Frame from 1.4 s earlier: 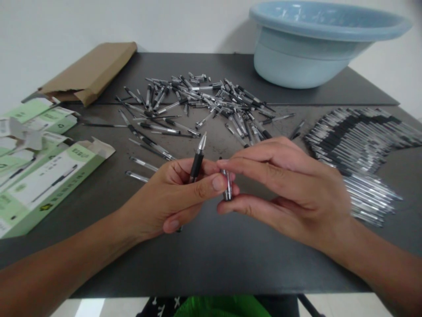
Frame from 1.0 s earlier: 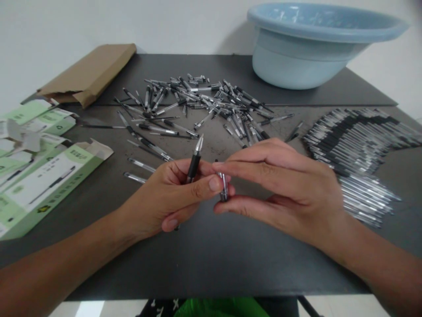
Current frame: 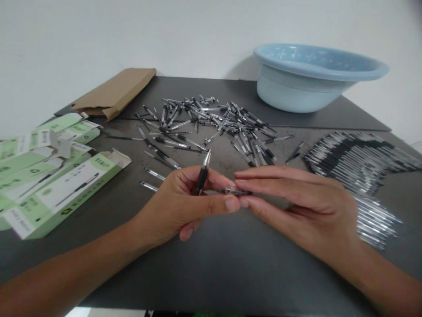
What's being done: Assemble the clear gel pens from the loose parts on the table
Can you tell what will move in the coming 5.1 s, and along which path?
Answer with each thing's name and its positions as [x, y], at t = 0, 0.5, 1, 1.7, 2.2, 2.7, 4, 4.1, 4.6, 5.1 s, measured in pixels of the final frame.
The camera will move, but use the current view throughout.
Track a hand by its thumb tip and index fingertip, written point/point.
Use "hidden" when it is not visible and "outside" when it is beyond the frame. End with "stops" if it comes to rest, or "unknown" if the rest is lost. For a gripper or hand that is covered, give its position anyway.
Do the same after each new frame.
clear gel pen with black grip: [200, 187] [200, 196] [220, 207] [212, 211] [218, 207] [220, 200] [235, 204] [235, 202] [359, 218] [339, 237]
clear pen cap with black clip: [237, 192] [268, 174] [263, 190] [265, 197] [257, 198] [262, 188] [253, 195] [250, 188] [340, 205] [312, 225]
left hand: [241, 202]/[232, 196] [210, 169]/[207, 221] [232, 204]/[238, 229] [235, 208]/[245, 225] [235, 212]/[244, 211] [239, 210]/[242, 195] unknown
right hand: [244, 201]/[236, 188] [268, 192]/[277, 167] [277, 196]/[262, 186] [274, 201]/[262, 192] [268, 208]/[254, 195] [263, 200]/[259, 183] [247, 227]/[240, 202] [254, 224]/[250, 213] [375, 256]/[349, 225] [329, 248]/[316, 227]

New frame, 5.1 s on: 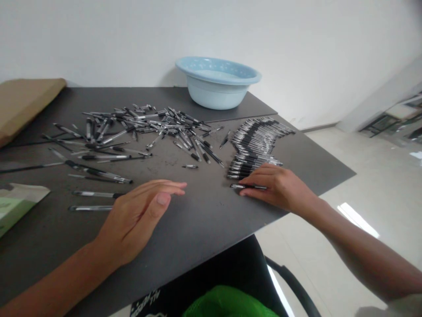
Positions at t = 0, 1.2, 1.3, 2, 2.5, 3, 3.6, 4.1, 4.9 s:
clear pen cap with black clip: [237, 186] [232, 183] [233, 181] [234, 180] [228, 181] hidden hidden hidden hidden
clear pen barrel with black grip: hidden hidden hidden hidden hidden hidden hidden [165, 132] [167, 180]
left hand: [168, 193]/[185, 197] [185, 202]/[185, 198] [185, 202]/[186, 198] [186, 202]/[188, 199] [172, 204]/[176, 213] [181, 220]/[170, 235] [184, 219]/[170, 231] [160, 198]/[154, 212] [170, 190]/[182, 189]
right hand: [245, 194]/[239, 186] [261, 190]/[257, 185] [261, 189]/[258, 185] [261, 187]/[259, 185] [254, 204]/[256, 192] [176, 150]/[176, 148] [167, 136]/[169, 132] [152, 130]/[161, 132] [135, 141]/[147, 148]

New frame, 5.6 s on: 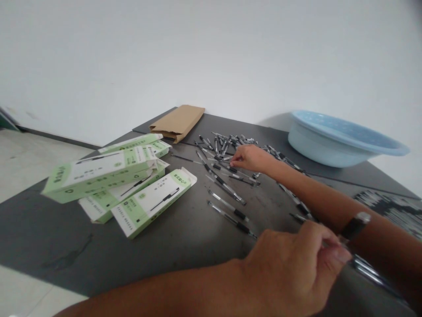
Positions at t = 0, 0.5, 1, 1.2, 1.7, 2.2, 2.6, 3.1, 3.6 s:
clear pen barrel with black grip: [343, 238] [329, 230] [323, 229] [329, 243] [323, 254] [323, 255] [320, 256] [318, 253] [325, 254]
thin black ink refill: [228, 160] [298, 172] [383, 190] outside outside outside outside outside [354, 251]
left hand: [347, 260]/[340, 247] [335, 250]/[332, 247] [327, 245]/[325, 247] [328, 255]/[332, 257] [321, 259]/[331, 263] [320, 260]/[333, 263] [321, 261]/[328, 263] [321, 262]/[326, 262] [332, 265]/[331, 263]
right hand: [231, 164]/[232, 159] [308, 187]/[294, 172] [388, 196]/[367, 183] outside outside outside outside outside [410, 253]/[369, 218]

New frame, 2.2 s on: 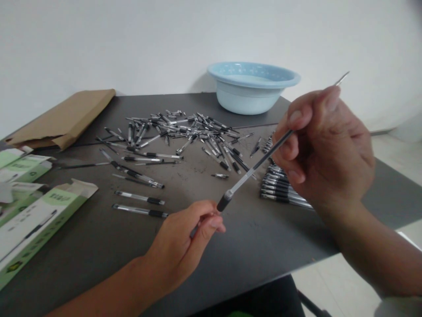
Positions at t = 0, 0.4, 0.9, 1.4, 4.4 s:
thin black ink refill: [288, 136] [282, 137] [276, 141] [218, 205] hidden
right hand: [319, 89]/[296, 131] [305, 96]/[282, 133] [293, 104]/[275, 141] [225, 198]/[206, 173] [165, 145]/[164, 145]

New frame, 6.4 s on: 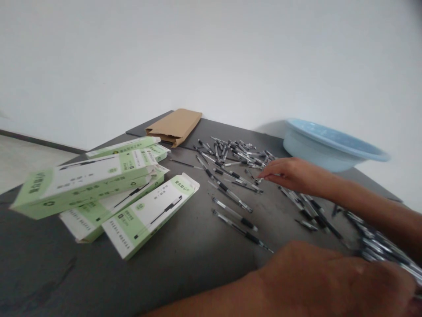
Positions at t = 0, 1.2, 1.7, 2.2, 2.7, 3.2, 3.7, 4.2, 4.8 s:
clear pen barrel with black grip: hidden [365, 256] [358, 250] [350, 243] [343, 237] [340, 247] [343, 262] [348, 269] [349, 271]
silver cone pen tip: hidden hidden hidden [254, 143] [356, 199] [413, 225] outside outside outside
left hand: outside/[394, 305] [380, 279]/[352, 262] unknown
right hand: [266, 178]/[259, 180] [270, 154]/[269, 151] [254, 148]/[253, 145] [252, 145]/[251, 141] [361, 200]/[347, 198] [418, 231]/[387, 211] outside outside outside

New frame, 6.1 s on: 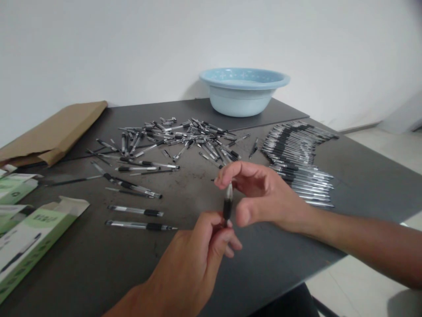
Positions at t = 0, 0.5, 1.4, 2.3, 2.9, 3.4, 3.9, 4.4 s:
clear pen barrel with black grip: [226, 223] [224, 221] [224, 221] [221, 216] [221, 216] [206, 208] [197, 213] [198, 212]
silver cone pen tip: [229, 190] [225, 188] [225, 190] [224, 183] [224, 183] [196, 172] [200, 178] [207, 178]
left hand: [226, 228]/[233, 229] [226, 225]/[233, 229] [228, 225]/[232, 233] [224, 218]/[230, 228] [223, 219]/[230, 230] [210, 209]/[216, 221] [200, 210]/[204, 235] [202, 207]/[202, 240]
right hand: [234, 212]/[219, 190] [240, 189]/[208, 182] [226, 197]/[209, 196] [225, 190]/[214, 186] [227, 194]/[212, 189] [220, 214]/[248, 212] [229, 190]/[256, 195] [263, 134]/[269, 137]

